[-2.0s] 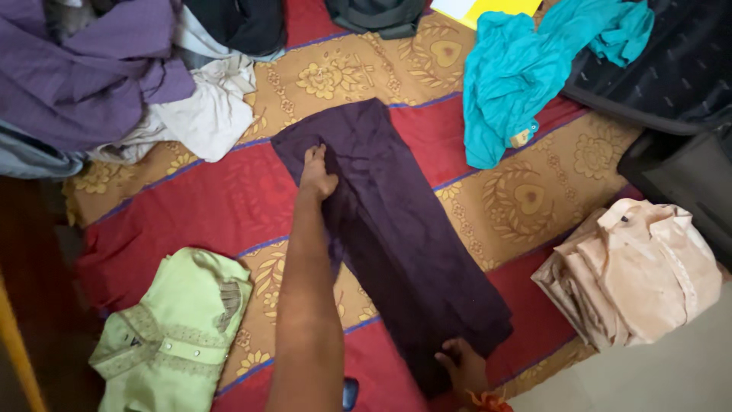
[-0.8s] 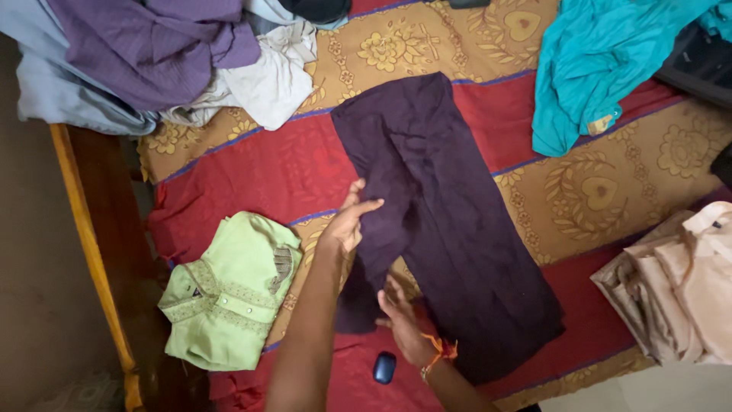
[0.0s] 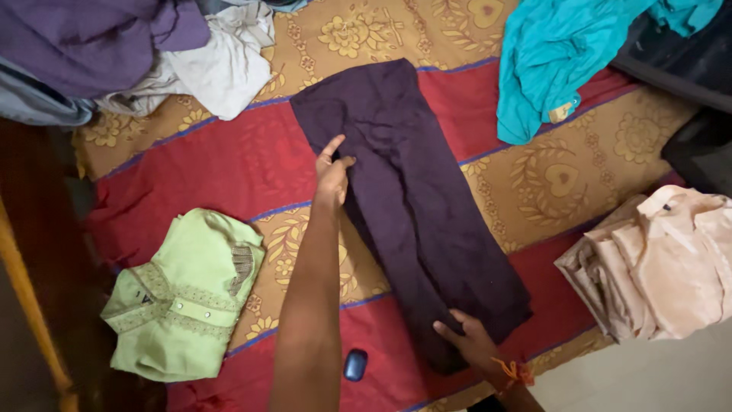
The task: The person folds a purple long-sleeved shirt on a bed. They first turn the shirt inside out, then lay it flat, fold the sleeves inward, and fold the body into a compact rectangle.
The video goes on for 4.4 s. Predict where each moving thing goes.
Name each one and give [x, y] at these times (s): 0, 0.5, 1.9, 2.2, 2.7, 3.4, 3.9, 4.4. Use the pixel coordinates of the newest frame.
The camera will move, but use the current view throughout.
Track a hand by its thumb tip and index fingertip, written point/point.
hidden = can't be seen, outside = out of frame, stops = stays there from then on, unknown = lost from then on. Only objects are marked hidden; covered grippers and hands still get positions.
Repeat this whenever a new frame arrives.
dark purple long-sleeved shirt: [412, 212] [404, 206] [417, 226] [418, 229] [420, 229] [416, 221] [415, 220] [412, 227]
left hand: [353, 160]/[344, 136] [346, 154]/[331, 128] [433, 338]/[408, 334] [436, 345]/[424, 350] [432, 345]/[427, 346] [454, 356]/[435, 355] [484, 348]/[462, 342] [445, 320]/[430, 314]
right hand: [434, 325]/[433, 320] [427, 319]/[448, 325] [530, 303]/[539, 290] [516, 295]/[524, 290] [522, 304]/[527, 288] [519, 305]/[526, 287] [522, 304]/[528, 288] [481, 322]/[483, 296]

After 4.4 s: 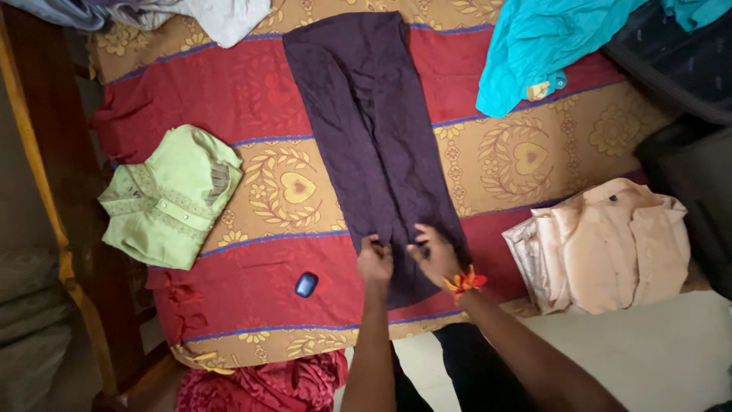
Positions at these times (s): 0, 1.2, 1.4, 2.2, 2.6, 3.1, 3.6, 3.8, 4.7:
dark purple long-sleeved shirt: [373, 156] [380, 150] [380, 144] [375, 123] [371, 114] [367, 131] [368, 128] [369, 119] [362, 112]
left hand: [389, 244]/[379, 238] [324, 132]/[313, 131] [323, 85]/[297, 47] [311, 60]/[307, 18] [315, 58]/[289, 15] [371, 73]/[363, 71] [358, 58]/[354, 51] [341, 29]/[322, 0] [294, 33]/[285, 11]
right hand: [410, 245]/[419, 225] [398, 252]/[405, 228] [391, 246]/[394, 236] [382, 240]/[389, 206] [378, 221]/[390, 191] [374, 83]/[388, 47] [374, 102]/[388, 66] [372, 104]/[390, 66] [348, 47]/[366, 14]

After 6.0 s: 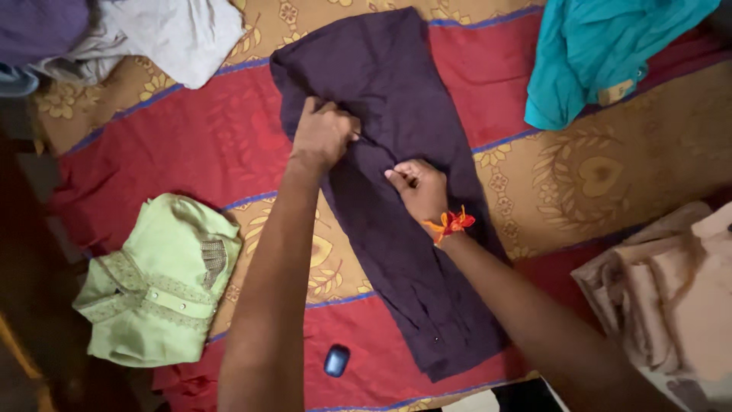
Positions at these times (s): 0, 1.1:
left hand: [347, 136]/[351, 134] [347, 122]/[318, 70]
right hand: [386, 172]/[394, 168] [404, 314]/[405, 280]

